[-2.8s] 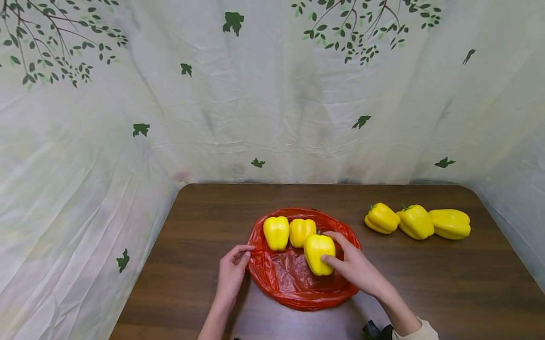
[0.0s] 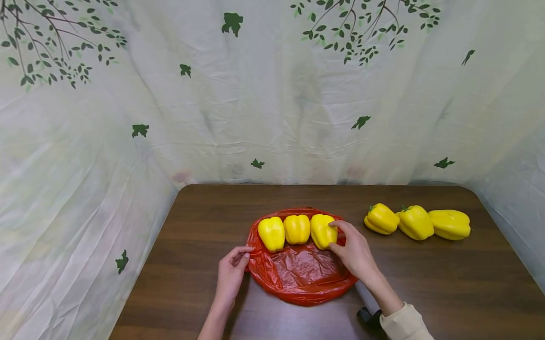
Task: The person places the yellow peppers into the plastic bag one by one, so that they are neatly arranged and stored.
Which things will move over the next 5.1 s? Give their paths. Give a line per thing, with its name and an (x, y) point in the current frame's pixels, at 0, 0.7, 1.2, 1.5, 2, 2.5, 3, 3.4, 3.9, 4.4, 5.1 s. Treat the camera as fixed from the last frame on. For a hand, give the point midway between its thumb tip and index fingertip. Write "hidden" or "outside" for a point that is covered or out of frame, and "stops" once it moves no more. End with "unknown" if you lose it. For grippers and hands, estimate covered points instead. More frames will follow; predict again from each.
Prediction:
right hand: (321, 235) (322, 236) (329, 239) (336, 241) (355, 240) (373, 233) (372, 219) (370, 214) stops

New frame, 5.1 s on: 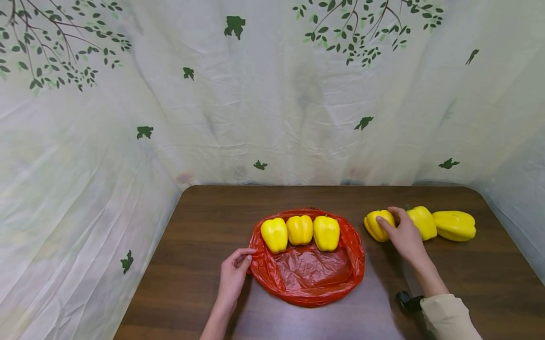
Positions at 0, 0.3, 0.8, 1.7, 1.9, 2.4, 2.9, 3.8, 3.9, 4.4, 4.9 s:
yellow bell pepper: (379, 225) (377, 225) (378, 227) (380, 229) (378, 228) (368, 232) (357, 235) (340, 244) (337, 245) (326, 250) (311, 259)
right hand: (375, 212) (371, 213) (374, 215) (380, 217) (379, 216) (369, 220) (358, 223) (337, 231) (334, 232) (322, 238) (307, 245)

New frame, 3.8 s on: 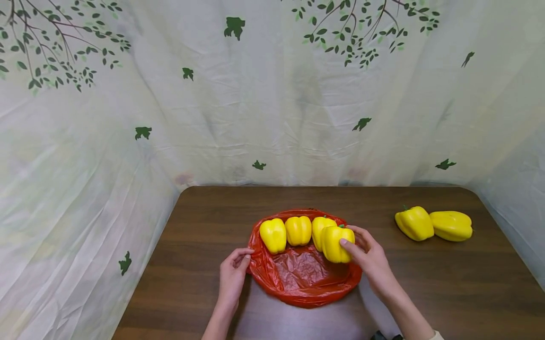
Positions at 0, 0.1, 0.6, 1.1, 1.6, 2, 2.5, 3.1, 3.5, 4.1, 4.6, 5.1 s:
yellow bell pepper: (338, 244) (335, 246) (324, 250) (309, 259) (298, 265) (290, 267) (282, 270) (278, 268) stops
right hand: (335, 231) (332, 232) (321, 238) (306, 245) (294, 251) (286, 254) (277, 257) (274, 256) (274, 259) (274, 259) (281, 258) (294, 255)

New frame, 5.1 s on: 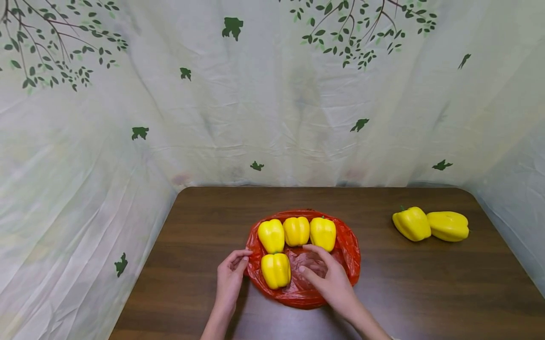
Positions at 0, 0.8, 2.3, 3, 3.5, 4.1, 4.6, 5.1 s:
right hand: (293, 256) (320, 254) (369, 237) (392, 230) (402, 221) (407, 215) (406, 212) (405, 211)

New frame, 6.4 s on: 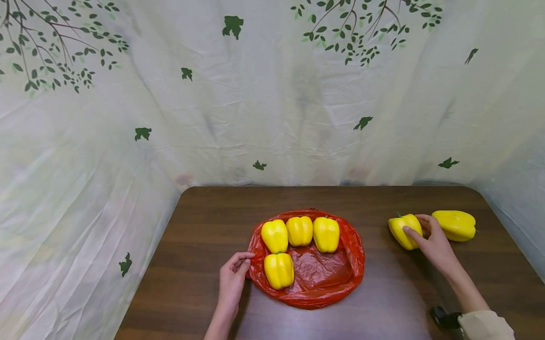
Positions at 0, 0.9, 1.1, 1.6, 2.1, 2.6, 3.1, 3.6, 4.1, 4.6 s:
yellow bell pepper: (406, 230) (401, 235) (398, 237) (393, 239) (382, 238) (364, 239) (340, 248) (322, 256) (319, 256) (314, 259)
right hand: (403, 220) (399, 225) (397, 226) (391, 228) (380, 228) (362, 229) (337, 238) (318, 246) (314, 246) (307, 249)

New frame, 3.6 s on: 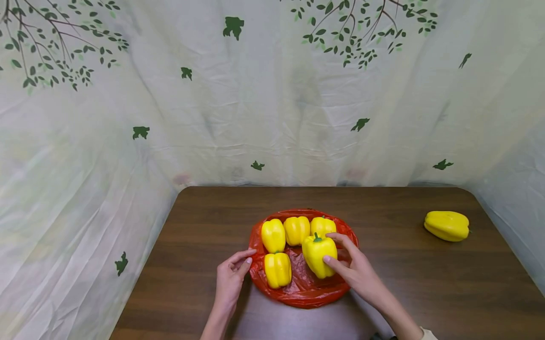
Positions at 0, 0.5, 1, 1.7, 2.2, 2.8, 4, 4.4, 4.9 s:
yellow bell pepper: (319, 255) (316, 255) (311, 258) (305, 265) stops
right hand: (316, 245) (312, 245) (305, 248) (299, 254) (300, 257) (299, 259) (340, 259) (376, 255) (416, 251)

